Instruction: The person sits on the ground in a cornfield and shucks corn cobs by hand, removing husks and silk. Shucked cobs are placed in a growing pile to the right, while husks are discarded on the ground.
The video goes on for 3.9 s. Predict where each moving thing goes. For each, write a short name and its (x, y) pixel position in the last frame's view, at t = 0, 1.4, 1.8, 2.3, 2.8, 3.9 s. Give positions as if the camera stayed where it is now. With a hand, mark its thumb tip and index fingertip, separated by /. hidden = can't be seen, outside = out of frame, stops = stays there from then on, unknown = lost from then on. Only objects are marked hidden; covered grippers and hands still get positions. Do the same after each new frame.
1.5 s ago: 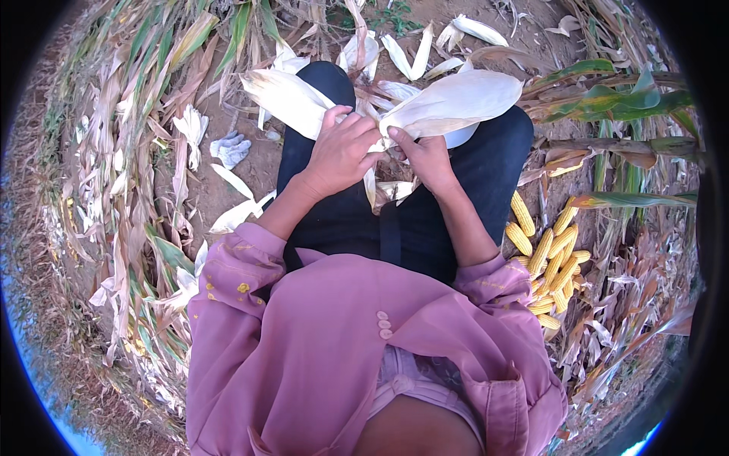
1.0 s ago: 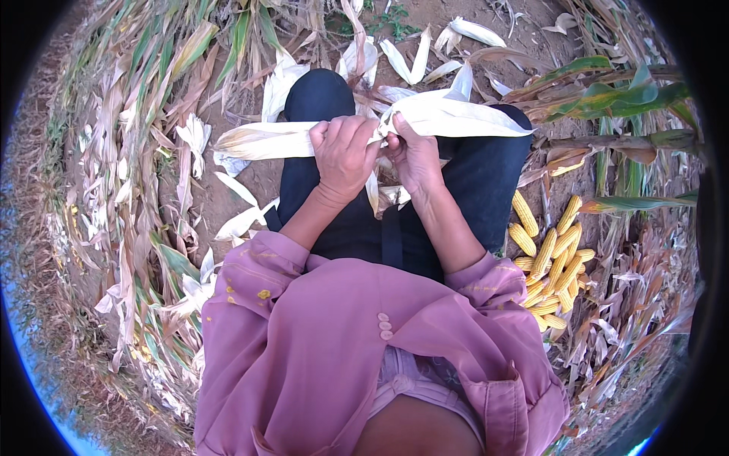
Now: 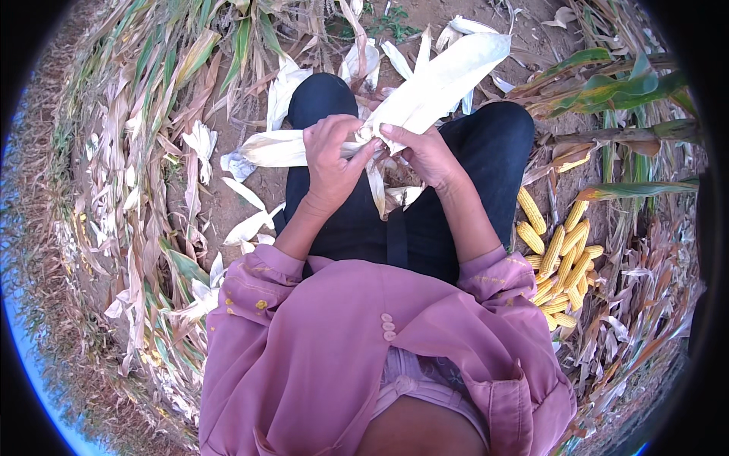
corn husk bunch with stem stub: (285, 148) (277, 193) (281, 236) (265, 207) (289, 142) (406, 101)
white husk leaves: (442, 85) (533, 103) (350, 81) (236, 124) (283, 88) (283, 88)
left hand: (377, 145)/(362, 127) (317, 122)/(308, 117) (288, 152)/(289, 138) (252, 139)/(255, 144) (233, 105)/(242, 106) (332, 88)/(349, 93)
right hand: (386, 121)/(375, 109) (473, 92)/(473, 89) (351, 149)/(353, 156) (307, 164)/(307, 167) (315, 153)/(311, 158) (387, 130)/(396, 117)

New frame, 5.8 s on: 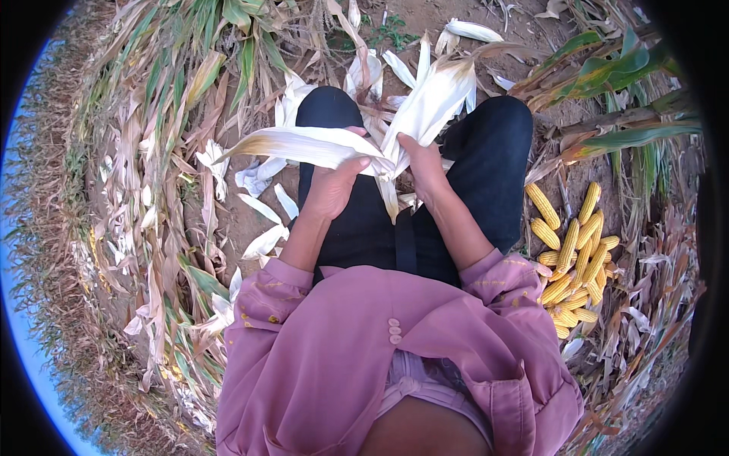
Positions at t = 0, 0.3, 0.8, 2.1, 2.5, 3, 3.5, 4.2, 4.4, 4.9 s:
corn husk bunch with stem stub: (313, 146) (311, 160) (350, 199) (382, 201) (382, 199) (381, 199) (378, 199) stops
white husk leaf: (433, 103) (415, 94) (408, 98) (421, 94) (423, 92) (426, 99) (423, 98) (411, 102) (421, 111) (403, 104)
left hand: (364, 156)/(364, 133) (362, 145)/(370, 140) (370, 158)/(378, 160) (389, 183)/(396, 186) (389, 175)/(394, 179) (390, 176)/(382, 169) (389, 180)/(378, 171) (385, 195)/(390, 190) (384, 198)/(386, 191) (387, 188)/(380, 185)
right hand: (400, 134)/(399, 132) (397, 127)/(392, 132) (396, 122)/(391, 128) (373, 162)/(374, 153) (375, 151)/(376, 151) (379, 152)/(378, 157) (378, 151)/(380, 159) (374, 166)/(378, 159) (372, 172)/(376, 161) (381, 165)/(382, 163)

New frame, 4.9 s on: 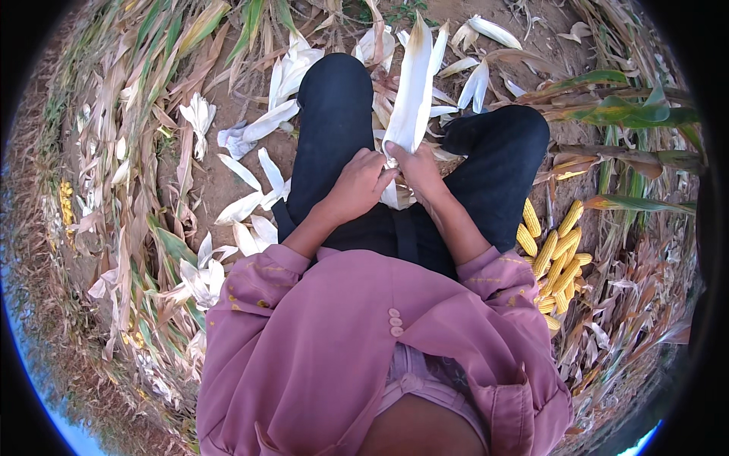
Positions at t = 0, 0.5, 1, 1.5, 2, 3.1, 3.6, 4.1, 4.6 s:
corn husk bunch with stem stub: (390, 190) (398, 188) (399, 192) (410, 175) (410, 118) (610, 307) (574, 158) stops
white husk leaf: (412, 87) (465, 86) (311, 48) hidden hidden (354, 66) (354, 66) (349, 67) (328, 63)
left hand: (394, 173)/(387, 168) (397, 189)/(387, 183) (397, 207)/(391, 189) (376, 186)/(378, 171) (332, 150)/(325, 127) (408, 155)/(415, 141) (495, 80)/(491, 73) (465, 83)/(462, 80) (467, 67)/(461, 67)
right hand: (389, 147)/(388, 144) (429, 123)/(426, 128) (294, 99)/(307, 104) (369, 80)/(360, 77) (485, 144)/(485, 133) (641, 283)/(648, 249) (448, 71)/(444, 60) (339, 82)/(339, 68) (321, 80)/(319, 77)

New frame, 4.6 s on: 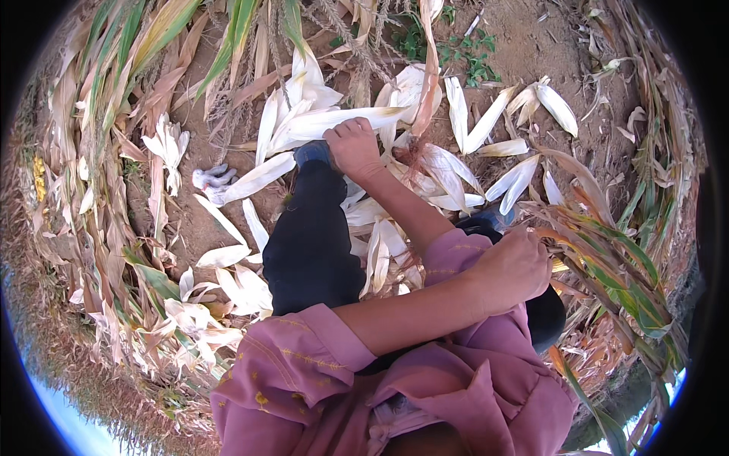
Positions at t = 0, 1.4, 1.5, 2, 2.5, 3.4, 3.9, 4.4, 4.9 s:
white husk leaf: (345, 121) (298, 152) stops
ear of corn in white husk: (557, 108) (553, 123) (545, 120) (549, 145) (560, 173) (582, 209) (583, 182) (616, 163) (643, 217)
cream outer husk with tan tip: hidden hidden hidden hidden hidden hidden (503, 150) (561, 140) (554, 140)
left hand: (528, 268)/(522, 261) (587, 238)/(589, 193) (580, 230)/(597, 188) (521, 157)/(512, 140) (566, 161)/(552, 128) (540, 132)/(564, 148) (533, 129)/(559, 132) (569, 174)/(554, 128) (539, 180)/(546, 134)
right hand: (331, 145)/(328, 139) (537, 115)/(537, 101) (530, 117)/(531, 103) (532, 165)/(565, 141) (573, 192)/(560, 166) (579, 224)/(567, 203) (545, 215)/(582, 169) (564, 187)/(610, 181) (626, 212)/(623, 186)

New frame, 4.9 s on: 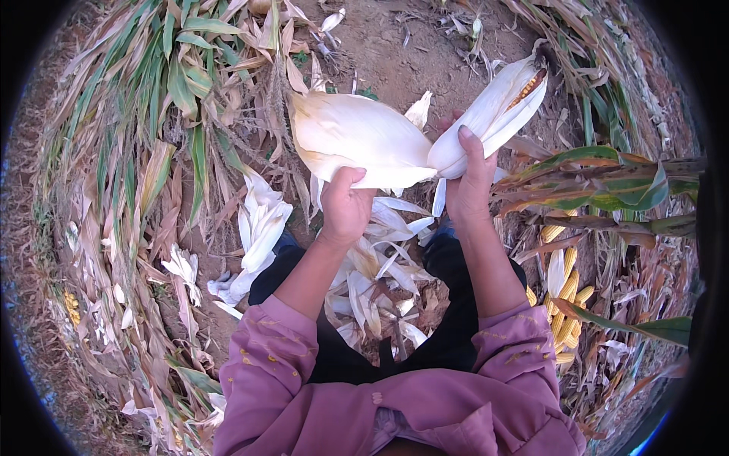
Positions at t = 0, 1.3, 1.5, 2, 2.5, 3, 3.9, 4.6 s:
ear of corn in white husk: (492, 116) (507, 125) (501, 126) (464, 139) (512, 139) (396, 140) (377, 158) (376, 160)
cream outer husk with tan tip: (359, 139) (341, 148) (340, 158) (329, 141) (373, 155) hidden hidden hidden
left hand: (355, 171)/(361, 139) (378, 155)/(385, 145) (381, 156)/(390, 144) (353, 139)/(373, 146) (384, 184)/(389, 200) (377, 155)/(381, 139) (370, 156)/(372, 143) (368, 157)/(371, 141)
right hand: (464, 130)/(473, 114) (442, 152)/(469, 123) (477, 133)/(469, 123) (456, 135)/(444, 134) (504, 122)/(495, 126) (390, 165)/(398, 137) (391, 166)/(396, 146) (399, 171)/(397, 148)

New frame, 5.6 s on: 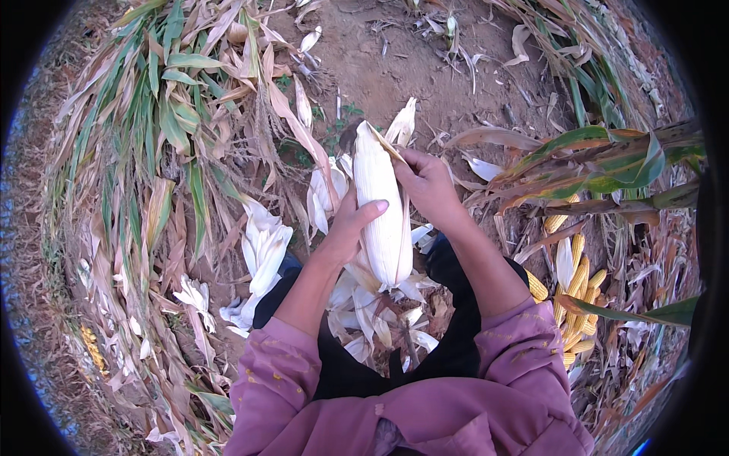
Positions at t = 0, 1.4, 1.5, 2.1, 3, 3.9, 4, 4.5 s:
ear of corn in white husk: (383, 207) (387, 191) (377, 196) (395, 202) (389, 213) (403, 256) (404, 258) (381, 238)
left hand: (385, 201)/(379, 176) (360, 174)/(381, 168) (364, 174)/(383, 169) (391, 184)/(403, 176) (383, 204)/(399, 194) (407, 214)/(392, 195) (406, 204)/(374, 166) (398, 219)/(379, 164)
right hand: (393, 164)/(388, 163) (407, 179)/(393, 155) (406, 181)/(390, 159) (423, 157)/(419, 142) (439, 148)/(444, 130) (406, 156)/(401, 158) (383, 181)/(376, 179) (379, 176)/(373, 171)

